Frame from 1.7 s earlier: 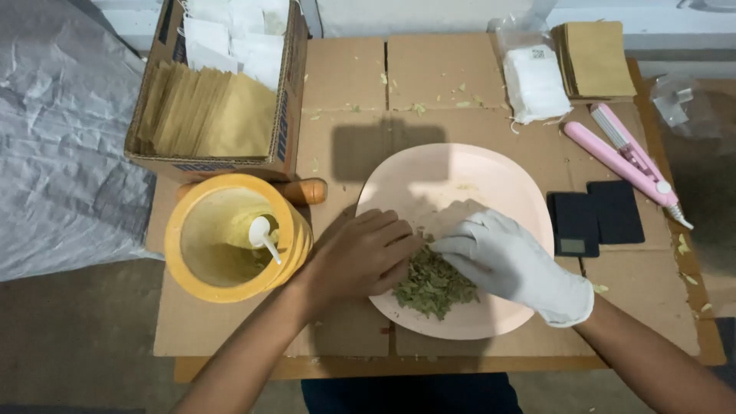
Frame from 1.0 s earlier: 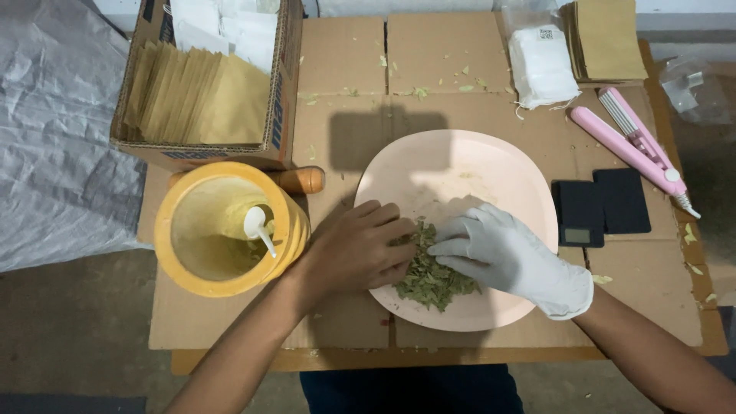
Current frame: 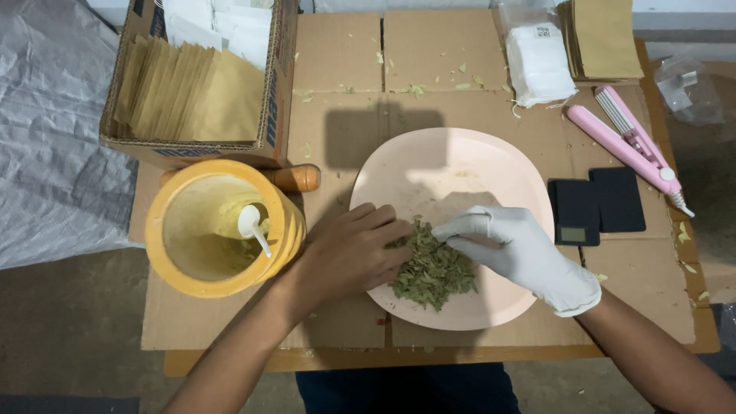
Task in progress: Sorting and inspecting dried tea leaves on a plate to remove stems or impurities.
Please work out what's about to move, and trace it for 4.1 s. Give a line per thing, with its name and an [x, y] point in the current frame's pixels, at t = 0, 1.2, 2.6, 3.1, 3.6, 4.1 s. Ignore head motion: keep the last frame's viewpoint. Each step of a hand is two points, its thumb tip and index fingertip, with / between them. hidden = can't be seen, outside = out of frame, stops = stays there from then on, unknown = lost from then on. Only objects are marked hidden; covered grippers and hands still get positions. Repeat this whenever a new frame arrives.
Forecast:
thin pale tea stem: hidden hidden [429, 242] [470, 175] [472, 178] [467, 174]
left hand: [396, 255]/[401, 255] [409, 253]/[402, 254] [421, 251]/[409, 248] [424, 248]/[413, 249] [405, 253]/[407, 247] [417, 262]/[412, 253]
right hand: [446, 243]/[436, 234] [438, 254]/[429, 247] [439, 248]/[442, 238] [484, 174]/[489, 174] [486, 183]/[491, 175] [482, 269]/[485, 258]

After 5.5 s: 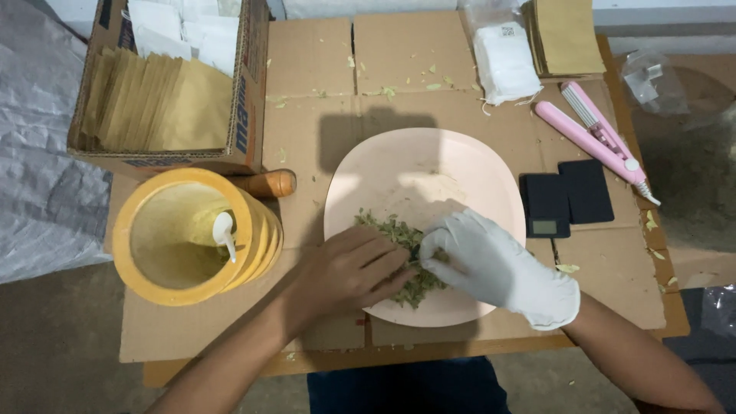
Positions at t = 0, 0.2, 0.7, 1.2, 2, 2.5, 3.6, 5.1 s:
thin pale tea stem: hidden hidden [413, 249] [434, 209] [448, 174] [446, 177] [445, 170] hidden
left hand: [413, 271]/[409, 260] [406, 261]/[404, 257] [403, 246]/[397, 246] [401, 238]/[398, 232] [390, 235]/[395, 214] [389, 235]/[394, 214] [388, 233]/[392, 220] [380, 240]/[377, 238]
right hand: [420, 267]/[429, 254] [419, 264]/[427, 253] [421, 251]/[420, 237] [437, 217]/[441, 212] [462, 177]/[464, 174] [461, 184]/[462, 179] [457, 178]/[460, 173] [435, 186]/[439, 181]

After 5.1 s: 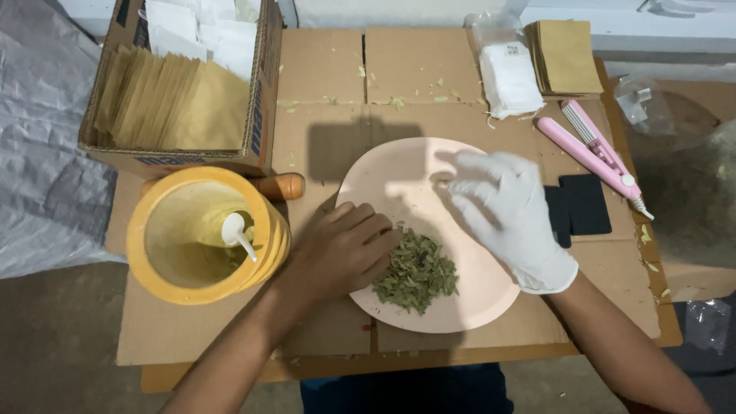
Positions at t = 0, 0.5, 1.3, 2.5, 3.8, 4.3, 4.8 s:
thin pale tea stem: hidden hidden hidden [409, 258] [460, 177] stops
left hand: [393, 244]/[390, 243] [376, 285]/[383, 270] [386, 297]/[376, 296] [406, 248]/[405, 244] [391, 234]/[397, 213] stops
right hand: [446, 193]/[451, 189] [430, 305]/[425, 283] [437, 276]/[430, 261] [413, 271]/[416, 260] [476, 181]/[474, 179] stops

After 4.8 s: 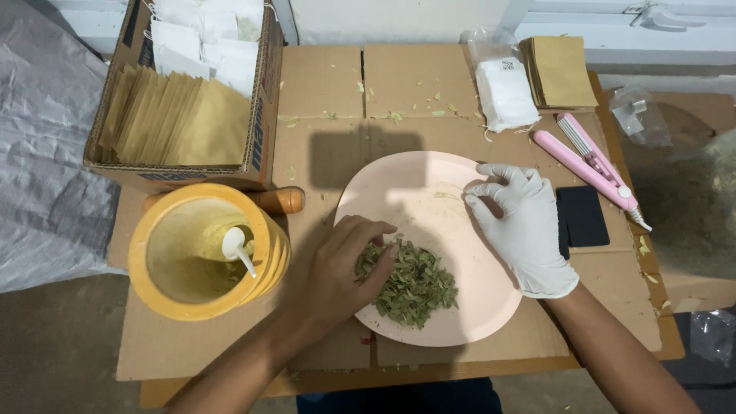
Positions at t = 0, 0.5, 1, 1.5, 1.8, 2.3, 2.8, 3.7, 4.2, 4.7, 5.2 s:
long curved tea stem: hidden hidden hidden hidden hidden [422, 287] [415, 245] [459, 193] [457, 189] stops
left hand: [392, 248]/[397, 229] [392, 249]/[396, 230] [394, 247]/[398, 230] [420, 306]/[413, 292] [424, 319]/[406, 311] [420, 310]/[407, 299] [410, 280]/[397, 281] [408, 275]/[404, 260] [410, 276]/[410, 261] stops
right hand: [471, 199]/[471, 195] [469, 201]/[466, 196] [470, 206]/[456, 200] [432, 270]/[433, 268] [425, 305]/[429, 290] [423, 296]/[428, 288] [437, 258]/[424, 249] [471, 199]/[476, 195] [474, 197]/[477, 191] [469, 197]/[472, 193] [469, 197]/[470, 196]

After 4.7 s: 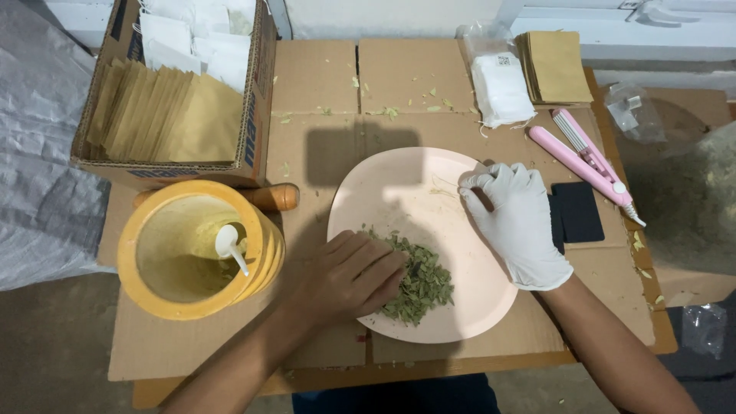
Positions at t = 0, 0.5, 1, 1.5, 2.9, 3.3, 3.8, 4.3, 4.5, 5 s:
left hand: [405, 272]/[405, 260] [406, 269]/[407, 257] [406, 268]/[405, 260] [400, 266]/[403, 257] [407, 291]/[394, 276] [408, 298]/[391, 279] [409, 301]/[393, 276] [407, 293]/[389, 271] [409, 286]/[392, 267] [404, 274]/[392, 273]
right hand: [465, 193]/[468, 190] [465, 194]/[466, 192] [467, 196]/[460, 194] [467, 197]/[463, 193] [405, 250]/[404, 246] [398, 254]/[400, 246] [412, 241]/[419, 243] [414, 260]/[422, 252] [413, 266]/[420, 258] [406, 270]/[411, 261]

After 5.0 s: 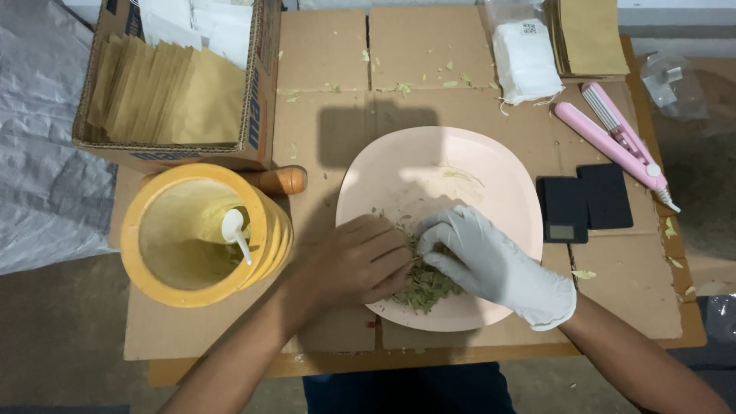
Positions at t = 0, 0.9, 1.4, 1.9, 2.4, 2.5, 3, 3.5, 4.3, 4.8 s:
thin pale tea stem: hidden [416, 256] [418, 253] [464, 176] [460, 174] [460, 173] [455, 176] [452, 177] [461, 174] [461, 174]
left hand: [415, 264]/[402, 262] [415, 261]/[403, 261] [414, 258]/[403, 256] [413, 258]/[402, 254] [416, 259]/[408, 251] [416, 259]/[408, 251] [415, 255]/[405, 251] [413, 254]/[407, 249] [418, 288]/[413, 267] [416, 273]/[407, 260]
right hand: [418, 258]/[423, 249] [420, 260]/[425, 248] [421, 253]/[425, 243] [481, 182]/[487, 182] [478, 179]/[482, 174] [477, 179]/[481, 174] [470, 180]/[475, 175] [462, 182]/[471, 172] [433, 254]/[427, 247] [425, 260]/[433, 255]

